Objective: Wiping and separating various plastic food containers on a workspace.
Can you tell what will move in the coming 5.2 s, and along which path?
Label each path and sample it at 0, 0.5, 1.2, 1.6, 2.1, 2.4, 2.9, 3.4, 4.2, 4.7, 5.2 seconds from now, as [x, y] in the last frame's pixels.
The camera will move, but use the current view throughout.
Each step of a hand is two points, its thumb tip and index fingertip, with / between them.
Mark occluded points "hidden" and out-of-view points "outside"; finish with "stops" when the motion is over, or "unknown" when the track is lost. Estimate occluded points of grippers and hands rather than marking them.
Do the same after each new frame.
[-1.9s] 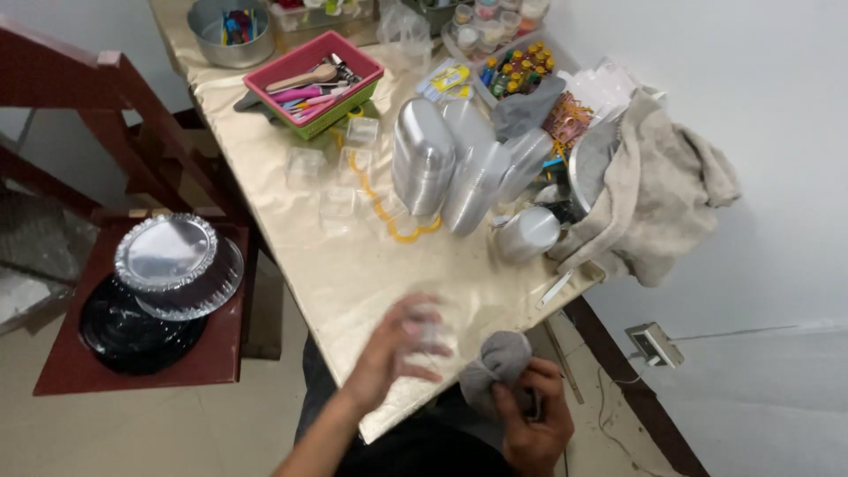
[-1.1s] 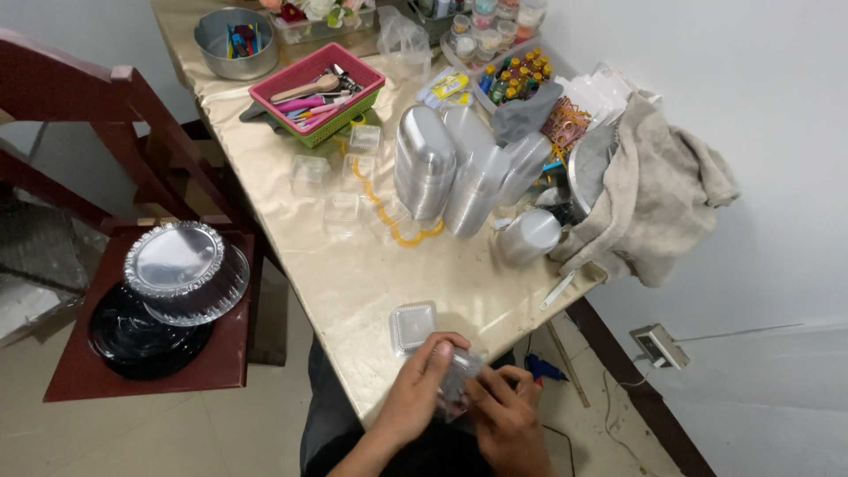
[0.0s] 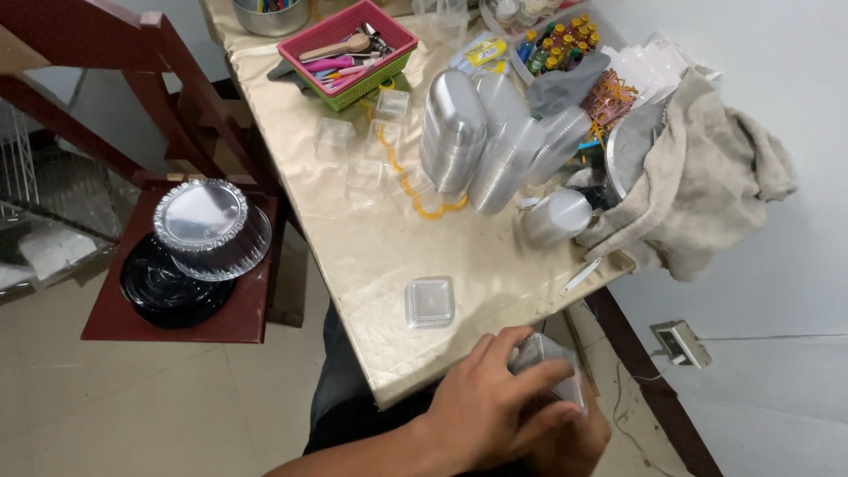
gray wiping cloth: [550, 375] [479, 396] [410, 417] [418, 415] [424, 411] [427, 409] [436, 411] [438, 420] [525, 363] [545, 367] [515, 354]
clear square plastic container: [547, 374] [551, 451] [432, 292] [429, 290] [416, 299] stops
clear square plastic container: [366, 182] [366, 182] [366, 182] [366, 182] [354, 174] [349, 170] [322, 237] [398, 269] [421, 299] [436, 308] [445, 314]
left hand: [570, 415]/[565, 370] [560, 474]/[575, 436] [436, 326]/[443, 272] [445, 310]/[441, 271] [357, 204]/[382, 147] [368, 190]/[351, 147] [290, 221]/[343, 142] [362, 194]/[432, 195] [402, 226]/[460, 222] [407, 240]/[466, 242] [413, 247]/[471, 254]

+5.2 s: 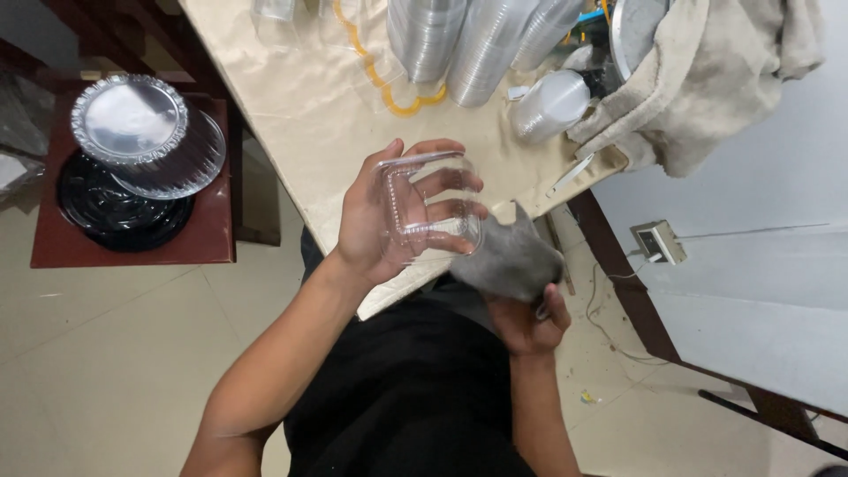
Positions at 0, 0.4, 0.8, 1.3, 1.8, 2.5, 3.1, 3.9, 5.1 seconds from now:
gray wiping cloth: [510, 260] [533, 250] [509, 266] [506, 333] [493, 317] [470, 253] [465, 278] [462, 280] [476, 258]
clear square plastic container: [431, 205] [410, 213] [439, 223] [514, 324] [500, 314] [482, 236] [486, 255] [406, 204] [403, 194]
left hand: [390, 139]/[461, 147] [370, 146]/[440, 155] [403, 193]/[457, 171] [467, 309]/[536, 229] [447, 279]/[531, 246] [447, 189]/[483, 193] [462, 205]/[500, 224] [421, 214]/[416, 175] [295, 21]/outside
right hand: [567, 289]/[537, 237] [590, 294]/[567, 245] [552, 303]/[537, 253] [466, 406]/[460, 343] [436, 370]/[433, 317] [458, 299]/[466, 264] [423, 351]/[431, 275] [448, 302]/[445, 281] [459, 271]/[465, 246]

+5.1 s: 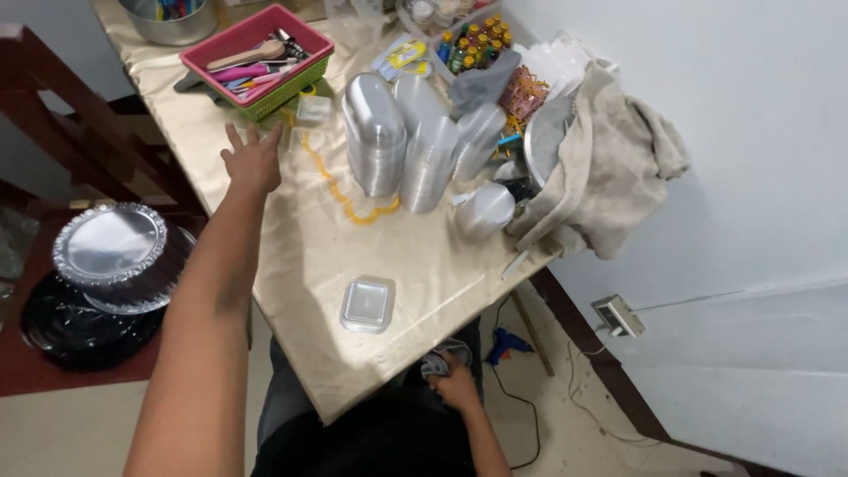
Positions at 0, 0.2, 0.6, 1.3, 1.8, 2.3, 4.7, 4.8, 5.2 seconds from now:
gray wiping cloth: [444, 360] [447, 360] [446, 364] [447, 359] [462, 348] [491, 328] hidden [429, 391] [353, 420]
clear square plastic container: [257, 148] [256, 149] [255, 105] [286, 434] outside [257, 422] [424, 387] [417, 398] [381, 310]
left hand: [268, 168]/[280, 121] [269, 165]/[266, 134] [319, 157]/[280, 87] [250, 474]/[344, 277] outside/[343, 275] [322, 382]/[342, 237] [419, 375]/[435, 347] [414, 386]/[424, 354] [402, 321]/[395, 284]
right hand: [429, 375]/[433, 348] [431, 375]/[438, 346] [433, 376]/[439, 349] [442, 372]/[446, 356] [445, 370]/[447, 350] [478, 367]/[476, 341] unknown

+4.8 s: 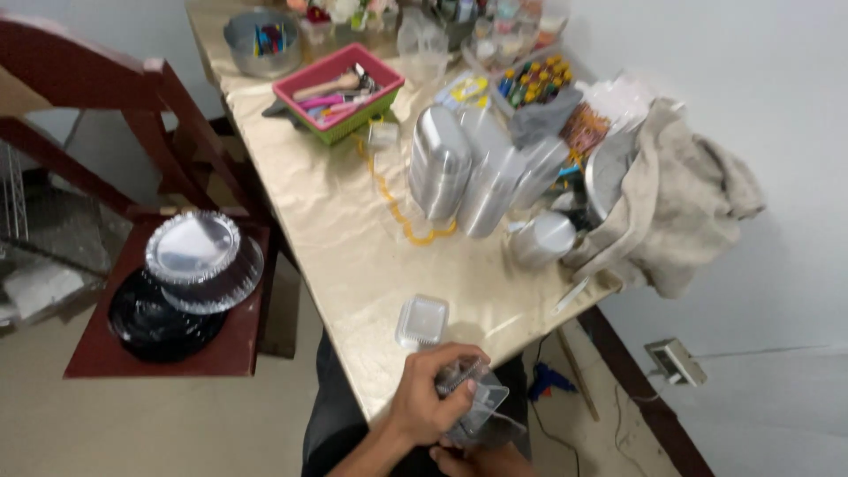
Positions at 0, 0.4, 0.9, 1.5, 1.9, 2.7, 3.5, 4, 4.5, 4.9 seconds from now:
gray wiping cloth: [474, 404] [398, 424] [393, 426] [404, 405] [402, 401] [417, 416] [417, 419] [541, 378] [484, 408] [472, 405]
clear square plastic container: [473, 396] [439, 307] [432, 312] [437, 305] stops
clear square plastic container: hidden [407, 226] [407, 226] [411, 217] [429, 230] [443, 333] [420, 337] [448, 341] [495, 395] [483, 397]
left hand: [469, 386]/[479, 358] [457, 326]/[452, 290] [442, 333]/[438, 302] [414, 230]/[390, 181] [427, 237]/[421, 224] [400, 336]/[464, 256] [384, 346]/[454, 258] [395, 346]/[460, 272] [496, 438]/[506, 362] [492, 434]/[497, 353]
right hand: outside/[443, 467] [417, 453]/[404, 438] [413, 455]/[404, 448] [427, 433]/[411, 422] [423, 431]/[416, 428] [430, 429]/[423, 424] [430, 433]/[425, 427] [543, 462]/[515, 438] [451, 472]/[452, 430] outside

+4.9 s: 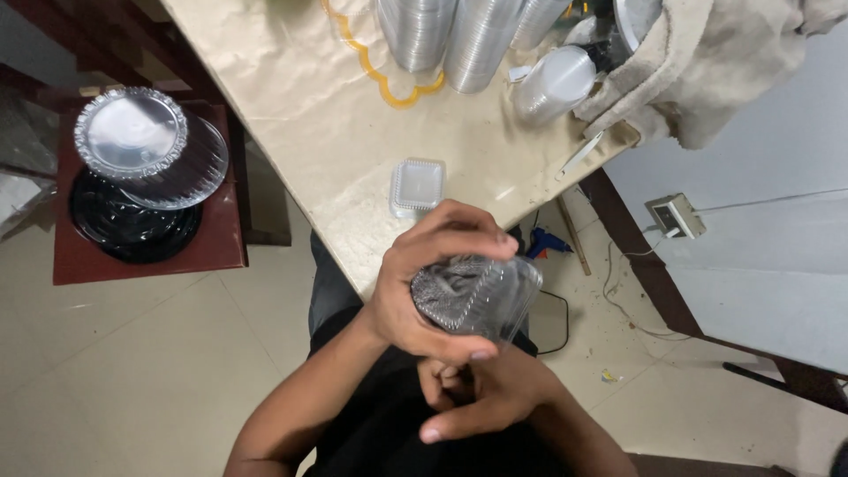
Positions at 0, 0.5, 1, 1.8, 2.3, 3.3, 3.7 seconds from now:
gray wiping cloth: [466, 297] [464, 285] [471, 345] [452, 296] [419, 290] [441, 277] [431, 270]
clear square plastic container: [477, 297] [466, 284] [467, 320] [439, 277] [416, 181] [428, 178] [428, 178]
left hand: [489, 336]/[495, 245] [482, 335]/[489, 264] [462, 378]/[490, 299] [425, 313]/[452, 241] [442, 215]/[443, 163] outside [367, 26]/outside
right hand: [437, 431]/[452, 406] [430, 374]/[441, 362] outside/[476, 458] [422, 366]/[424, 342] [430, 311]/[430, 297] [434, 281]/[433, 262] [435, 272]/[430, 254]

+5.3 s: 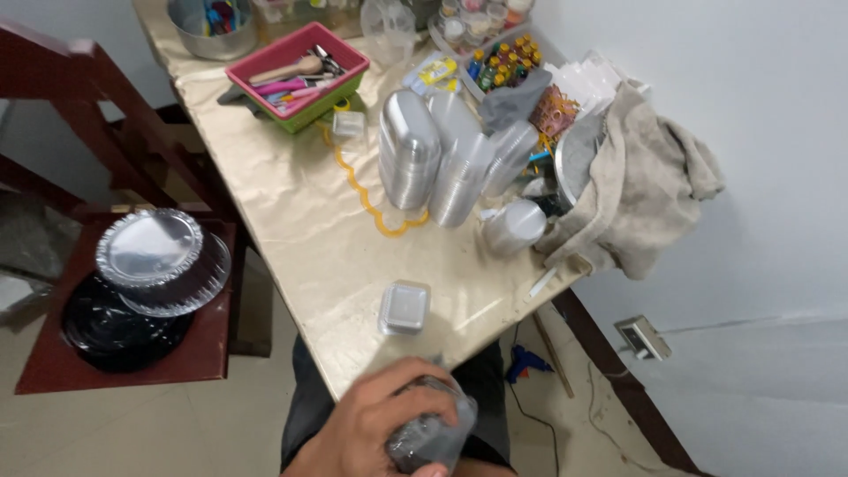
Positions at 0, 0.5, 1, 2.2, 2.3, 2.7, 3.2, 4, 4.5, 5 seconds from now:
gray wiping cloth: hidden hidden [456, 390] hidden hidden [483, 416] [471, 386] [443, 300] [441, 297] [454, 299]
clear square plastic container: [433, 424] [443, 410] [458, 395] [407, 405] [408, 403] [439, 393] [459, 393] [407, 325] stops
left hand: [447, 454]/[442, 407] [441, 408]/[442, 377] [462, 398]/[455, 362] [409, 409]/[413, 366] [400, 407]/[404, 365] [439, 390]/[438, 360] [431, 429]/[442, 422] [372, 392]/[366, 363] [406, 337]/[385, 300] [430, 349]/[399, 292]

